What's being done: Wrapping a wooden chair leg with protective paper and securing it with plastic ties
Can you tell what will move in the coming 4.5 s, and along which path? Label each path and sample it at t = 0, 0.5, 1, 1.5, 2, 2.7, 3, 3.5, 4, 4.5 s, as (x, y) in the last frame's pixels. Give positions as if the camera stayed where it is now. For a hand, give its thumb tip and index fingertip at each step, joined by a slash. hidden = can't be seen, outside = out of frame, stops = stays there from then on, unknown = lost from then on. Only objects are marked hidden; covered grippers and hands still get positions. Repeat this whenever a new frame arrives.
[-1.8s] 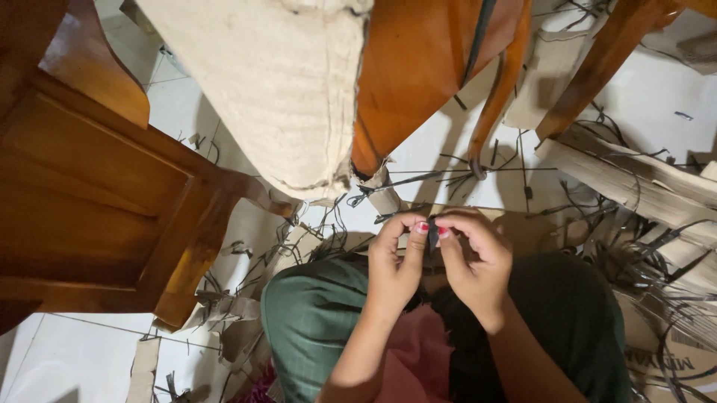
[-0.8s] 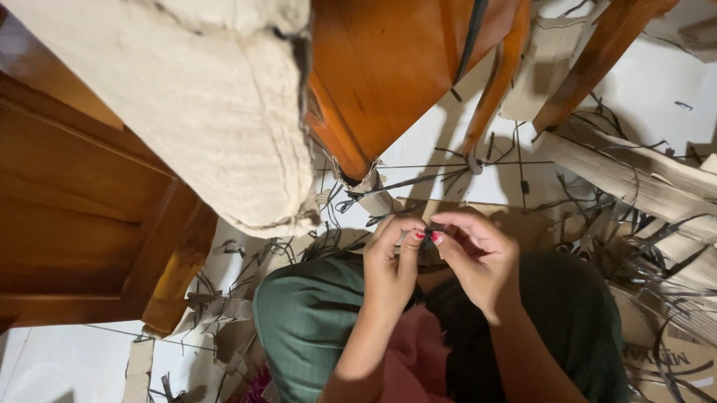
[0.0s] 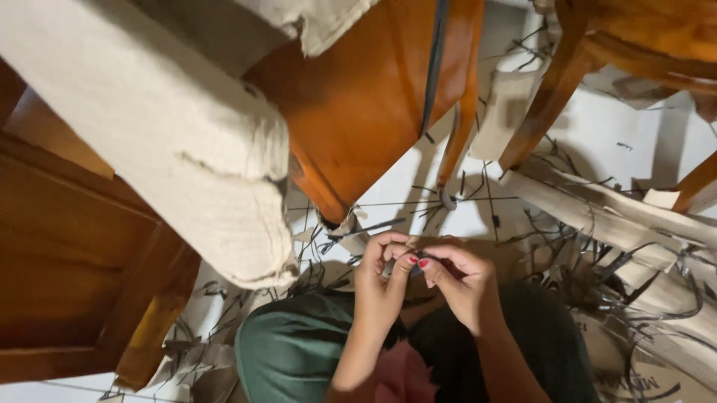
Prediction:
black plastic tie strip: (418, 259) (431, 248) (425, 254) (407, 261) (392, 278) (352, 288) (332, 288) (362, 279) (376, 237) (373, 264)
left hand: (415, 254)/(407, 239) (423, 248)/(423, 240) (422, 254)/(424, 242) (368, 249)/(376, 254) (372, 300)/(352, 274) (286, 275)/(290, 305) (289, 263)/(303, 282) (349, 269)/(347, 270) (348, 238)/(345, 213) (347, 258)/(352, 265)
right hand: (420, 263)/(417, 254) (437, 256)/(437, 246) (434, 262)/(431, 252) (453, 243)/(447, 247) (412, 262)/(418, 242) (412, 261)/(424, 265) (452, 229)/(455, 242) (432, 235)/(437, 244) (411, 216)/(396, 208) (402, 235)/(404, 228)

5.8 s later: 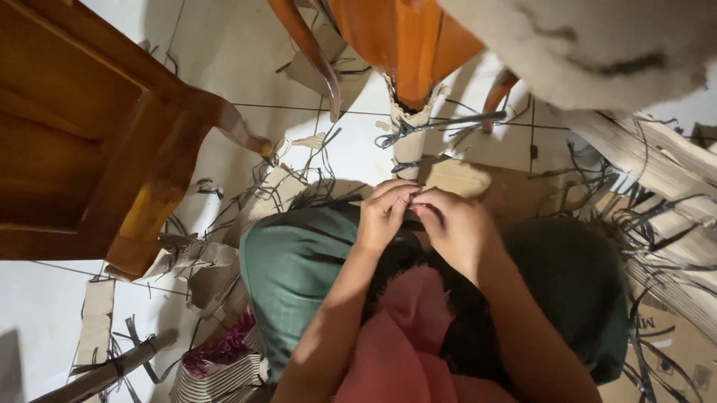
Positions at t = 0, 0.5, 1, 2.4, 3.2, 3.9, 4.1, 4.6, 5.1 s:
black plastic tie strip: (412, 198) (398, 195) (394, 197) (395, 190) (403, 196) (404, 191) (410, 190) (403, 183) (396, 188)
left hand: (409, 191)/(417, 192) (412, 190)/(421, 191) (411, 191)/(417, 192) (397, 200)/(389, 176) (397, 194)/(400, 191) (382, 187)/(388, 186) (373, 183)/(376, 180) (381, 182)/(386, 181) (386, 182)/(393, 181)

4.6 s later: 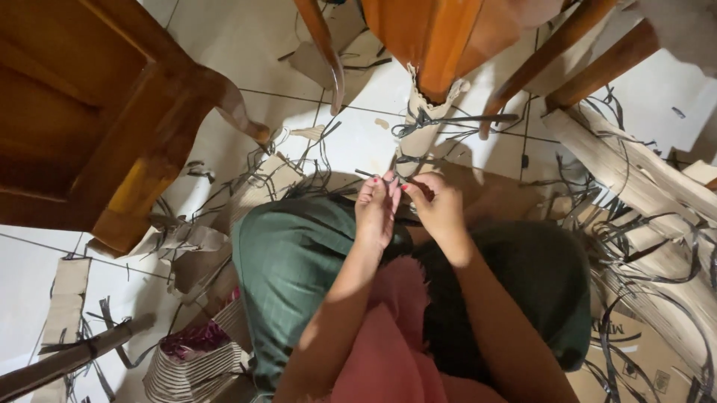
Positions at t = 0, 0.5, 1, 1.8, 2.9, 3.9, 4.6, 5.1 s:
black plastic tie strip: (397, 180) (391, 185) (395, 181) (409, 183) (410, 183) (414, 185) (409, 176) (410, 177)
left hand: (375, 178)/(380, 178) (379, 179)/(386, 178) (375, 176)/(372, 171) (402, 182)/(399, 180) (403, 178)/(404, 175) (409, 179)/(407, 176) stops
right hand: (406, 185)/(413, 181) (400, 199)/(397, 205) (423, 202)/(414, 206) (417, 187)/(418, 192) (423, 182)/(422, 179) (415, 195)/(417, 187) (414, 179)/(413, 171) (412, 176)/(414, 172)

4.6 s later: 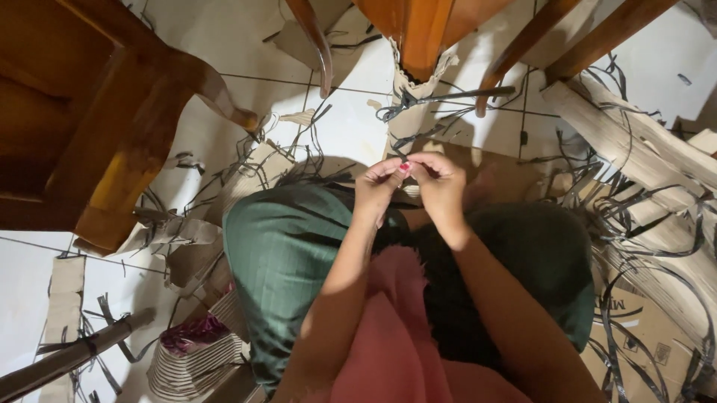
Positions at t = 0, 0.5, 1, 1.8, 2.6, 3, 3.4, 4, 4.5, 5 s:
black plastic tie strip: (404, 161) (406, 162) (402, 158) (407, 163) (399, 168) (403, 167) (401, 180) (402, 190) (393, 178) (391, 178)
left hand: (407, 167)/(403, 161) (406, 167)/(402, 162) (404, 170)/(401, 161) (405, 169)/(404, 157) (395, 168)/(380, 154) (399, 172)/(381, 171) (399, 186)/(386, 180) (393, 208)/(398, 201) (354, 173)/(360, 164) (363, 186)/(362, 191)
right hand: (410, 164)/(409, 156) (408, 162)/(410, 156) (409, 164)/(410, 155) (415, 156)/(415, 156) (406, 164)/(406, 167) (409, 153)/(408, 155) (401, 173)/(406, 169) (420, 201)/(422, 193) (414, 181)/(416, 171) (409, 183)/(415, 183)

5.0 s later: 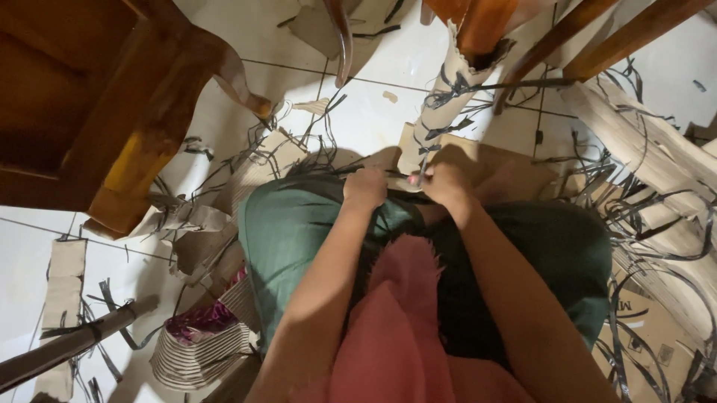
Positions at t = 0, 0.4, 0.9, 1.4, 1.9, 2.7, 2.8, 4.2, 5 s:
black plastic tie strip: (403, 175) (408, 175) (422, 165) (417, 160) (418, 148) (422, 145) (422, 149) (442, 177) (460, 140)
left hand: (374, 181)/(373, 187) (382, 178)/(376, 181) (420, 165)/(398, 126) (417, 153)/(411, 134) (417, 142)/(410, 117) (411, 149)/(391, 121) (419, 161)/(399, 134) (425, 180)/(422, 178) (379, 159)/(376, 150)
right hand: (421, 181)/(427, 181) (423, 175)/(426, 169) (446, 158)/(449, 152) (418, 162)/(414, 157) (420, 151)/(415, 143) (428, 158)/(444, 165) (434, 171)/(452, 174) (452, 192)/(452, 175) (521, 137)/(521, 136)

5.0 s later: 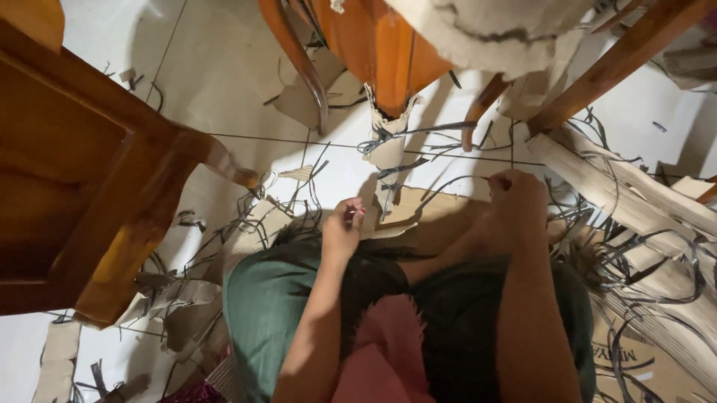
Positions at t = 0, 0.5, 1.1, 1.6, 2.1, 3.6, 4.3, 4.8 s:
black plastic tie strip: (439, 187) (411, 175) (394, 192) (386, 214) (389, 214) stops
left hand: (362, 210)/(359, 201) (364, 181)/(354, 157) (363, 201)/(368, 201) (367, 225)/(365, 222) (389, 226)/(390, 225) (388, 220)/(388, 208) (380, 225)/(386, 218) (397, 230)/(393, 226)
right hand: (495, 182)/(495, 181) (442, 170)/(438, 165) (419, 186)/(412, 184) (405, 214)/(399, 211) (403, 226)/(405, 230) (395, 222)/(394, 216) (398, 215)/(397, 211) (395, 215)/(399, 210)

